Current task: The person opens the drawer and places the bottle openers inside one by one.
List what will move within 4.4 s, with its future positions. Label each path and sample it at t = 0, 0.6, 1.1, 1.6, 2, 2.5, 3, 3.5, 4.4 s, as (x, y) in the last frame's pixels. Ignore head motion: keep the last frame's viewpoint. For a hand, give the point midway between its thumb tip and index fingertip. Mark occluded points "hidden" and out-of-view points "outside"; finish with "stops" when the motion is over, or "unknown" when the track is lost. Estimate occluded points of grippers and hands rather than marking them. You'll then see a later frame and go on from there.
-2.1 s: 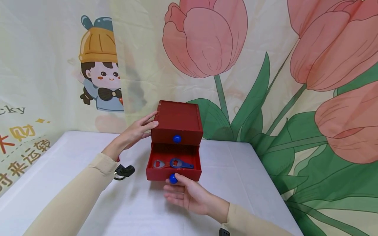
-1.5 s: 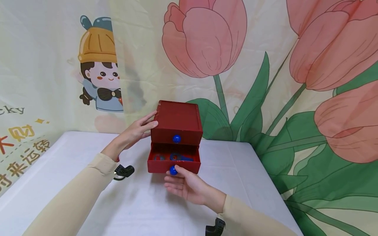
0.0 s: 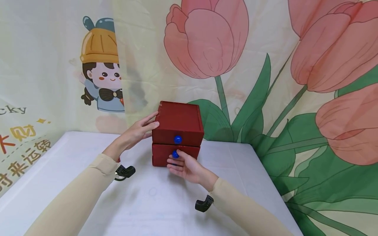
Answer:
right hand: (172, 154) (172, 153) (172, 152) (182, 158) (200, 156) (213, 132) (203, 120) (197, 119) (196, 121)

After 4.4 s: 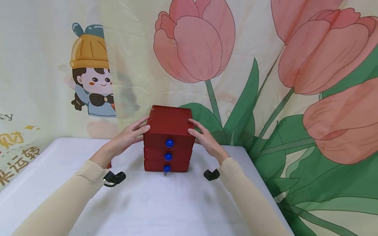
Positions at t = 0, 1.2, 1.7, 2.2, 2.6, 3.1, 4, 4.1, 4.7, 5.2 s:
left hand: (147, 121) (140, 159) (148, 167) (159, 171) (163, 170) (166, 170) (167, 169) (167, 170) (165, 174) (165, 179)

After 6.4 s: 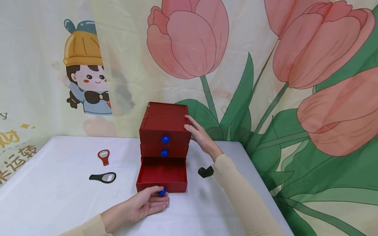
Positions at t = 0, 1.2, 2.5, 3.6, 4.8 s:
black bottle opener: (103, 178) (103, 178) (103, 178) (103, 177) (107, 170)
left hand: (163, 191) (159, 199) (121, 187) (105, 178) (110, 171)

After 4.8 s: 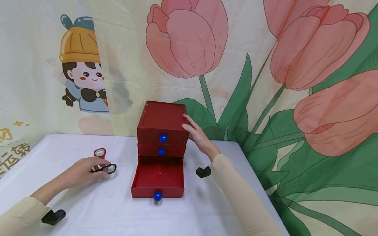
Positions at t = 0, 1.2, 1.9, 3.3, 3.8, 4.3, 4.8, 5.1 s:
black bottle opener: (104, 169) (148, 164) (163, 170) (170, 182) stops
left hand: (106, 171) (150, 167) (165, 173) (172, 179) (156, 170) (128, 155) (107, 150) (101, 150)

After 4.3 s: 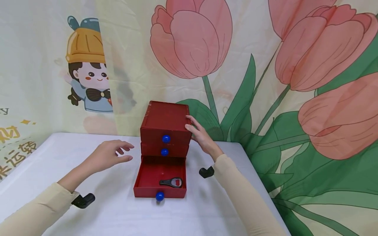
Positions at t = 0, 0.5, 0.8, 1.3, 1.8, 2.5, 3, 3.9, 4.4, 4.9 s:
red bottle opener: (104, 155) (104, 155) (104, 155) (103, 155) (100, 155) (99, 156) (100, 157) (111, 159) (120, 160) (131, 160)
left hand: (131, 155) (111, 149) (105, 149) (104, 154) (94, 156) (90, 158) (94, 159) (107, 161) (117, 162) (128, 163)

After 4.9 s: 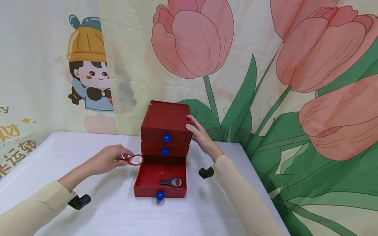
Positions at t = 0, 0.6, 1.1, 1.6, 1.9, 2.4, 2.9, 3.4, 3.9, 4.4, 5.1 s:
red bottle opener: (132, 160) (148, 166) (156, 172) (158, 177) (157, 179) stops
left hand: (129, 162) (145, 167) (153, 173) (155, 177) (156, 179) (157, 178) (156, 174) (148, 176) (138, 181) (135, 199) (146, 196)

